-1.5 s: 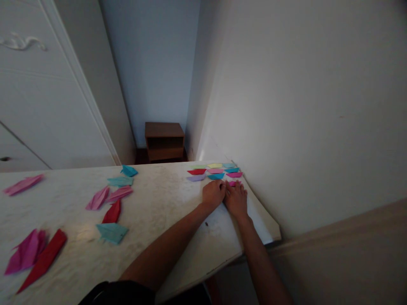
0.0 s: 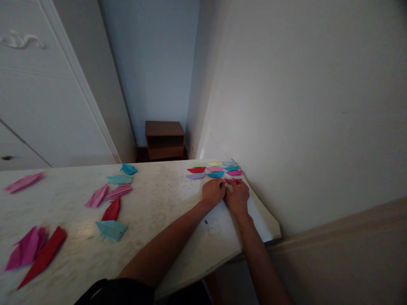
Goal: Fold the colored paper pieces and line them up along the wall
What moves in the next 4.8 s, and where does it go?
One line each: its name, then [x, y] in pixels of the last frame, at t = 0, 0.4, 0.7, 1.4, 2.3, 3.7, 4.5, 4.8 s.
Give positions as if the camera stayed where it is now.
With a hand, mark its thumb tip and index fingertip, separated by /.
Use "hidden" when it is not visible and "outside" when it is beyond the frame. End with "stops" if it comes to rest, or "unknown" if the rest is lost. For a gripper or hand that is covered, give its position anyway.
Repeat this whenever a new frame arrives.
long red folded paper boat: [46, 255] [46, 255] [46, 255] [46, 255] [46, 255] [46, 255] [40, 254] [37, 263]
left hand: [223, 184]/[224, 185] [223, 185]/[225, 184] [223, 185]/[225, 185] [224, 186]/[226, 186] [216, 196]/[220, 194] [82, 266]/[87, 245] [55, 276]/[55, 256] [38, 284]/[36, 262]
right hand: [228, 187]/[228, 180] [227, 188]/[230, 180] [227, 187]/[232, 180] [228, 187]/[233, 179] [222, 190]/[217, 188] [214, 207]/[210, 201] [149, 209]/[147, 212] [147, 208]/[142, 211]

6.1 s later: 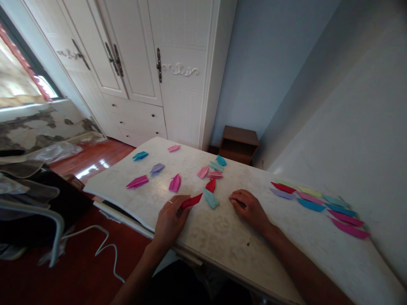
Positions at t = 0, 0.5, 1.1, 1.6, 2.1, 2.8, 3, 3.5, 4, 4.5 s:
long red folded paper boat: [192, 201] [194, 204] [210, 208] [216, 208] [217, 210] [217, 213] [217, 214] [216, 211] [216, 204] [217, 206]
left hand: [188, 205]/[190, 197] [188, 207]/[193, 199] [201, 209]/[205, 203] [207, 208]/[209, 203] [209, 210]/[210, 208] [212, 213]/[213, 210] [212, 213]/[213, 209] [212, 214]/[213, 208] [209, 207]/[208, 201] [209, 207]/[208, 204]
right hand: [233, 199]/[228, 200] [231, 204]/[224, 202] [227, 216]/[223, 206] [230, 213]/[227, 211] [228, 215]/[224, 213] [226, 217]/[222, 216] [225, 218]/[222, 217] [226, 214]/[224, 212] [228, 214]/[221, 204] [228, 210]/[224, 200]

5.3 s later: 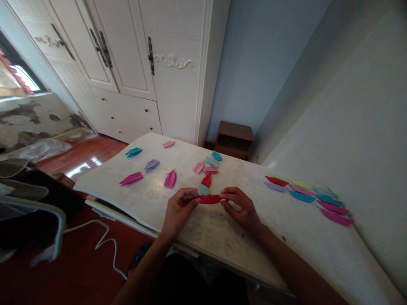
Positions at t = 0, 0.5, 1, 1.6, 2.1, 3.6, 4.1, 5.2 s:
long red folded paper boat: [210, 199] [210, 200] [214, 198] [250, 193] [305, 206] [305, 202] stops
left hand: [201, 199]/[197, 193] [200, 199]/[196, 191] [203, 198]/[202, 195] [241, 191]/[237, 191] [290, 203]/[294, 202] [301, 212]/[300, 201] [304, 213]/[303, 202] [304, 212]/[301, 204]
right hand: [223, 202]/[219, 197] [223, 201]/[219, 196] [227, 198]/[226, 196] [264, 198]/[263, 197] [319, 205]/[320, 206] [307, 212]/[301, 201] [310, 212]/[300, 200] [311, 212]/[301, 202]

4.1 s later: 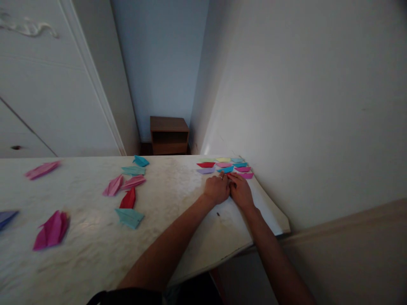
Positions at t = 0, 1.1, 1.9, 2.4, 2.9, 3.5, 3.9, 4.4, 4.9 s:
light blue folded paper: [130, 218] [130, 218] [130, 218] [130, 218] [130, 218] [133, 223] [123, 221] [80, 263] [80, 263]
left hand: [229, 185]/[227, 176] [228, 185]/[226, 179] [224, 184]/[226, 177] [210, 207]/[212, 201] [150, 251]/[157, 243] [145, 257]/[152, 248] [144, 257]/[153, 249] [141, 256]/[151, 248] [139, 258]/[149, 247]
right hand: [232, 182]/[225, 175] [233, 182]/[226, 176] [232, 181]/[225, 178] [216, 190]/[212, 187] [160, 204]/[154, 191] [135, 229]/[140, 220] [117, 226]/[134, 213] [107, 214]/[114, 209] [108, 212]/[105, 210]

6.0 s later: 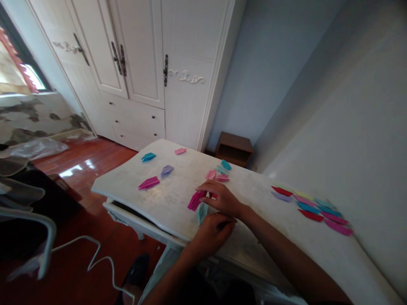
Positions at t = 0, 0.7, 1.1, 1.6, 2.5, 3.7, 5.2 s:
wide magenta folded paper: [196, 199] [242, 201] [234, 200] [236, 204] [246, 205] [355, 242] [363, 252]
left hand: [233, 224]/[239, 225] [235, 217]/[228, 202] [229, 206]/[229, 213] [234, 212]/[232, 212] [234, 215]/[232, 217] [265, 232]/[257, 227] [241, 225]/[243, 222]
right hand: [201, 199]/[195, 193] [249, 204]/[246, 195] [243, 205]/[245, 188] [243, 203]/[237, 208] [250, 209]/[244, 213] [368, 250]/[358, 245] [309, 249]/[301, 243]

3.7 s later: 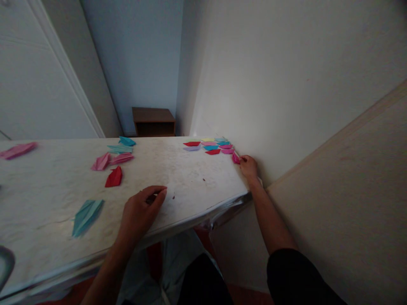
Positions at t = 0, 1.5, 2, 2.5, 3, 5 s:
light blue folded paper: [87, 216] [87, 216] [83, 218] [93, 217] [131, 204] [222, 161]
left hand: [167, 191]/[166, 190] [134, 203]/[140, 198] [81, 227]/[75, 208] [90, 228]/[80, 206] [127, 215]/[131, 193] [226, 162]/[222, 162]
right hand: [240, 158]/[237, 158] [208, 179]/[205, 179] [173, 195]/[169, 191] [174, 196]/[171, 192] [175, 196]/[169, 192] [231, 168]/[229, 165]

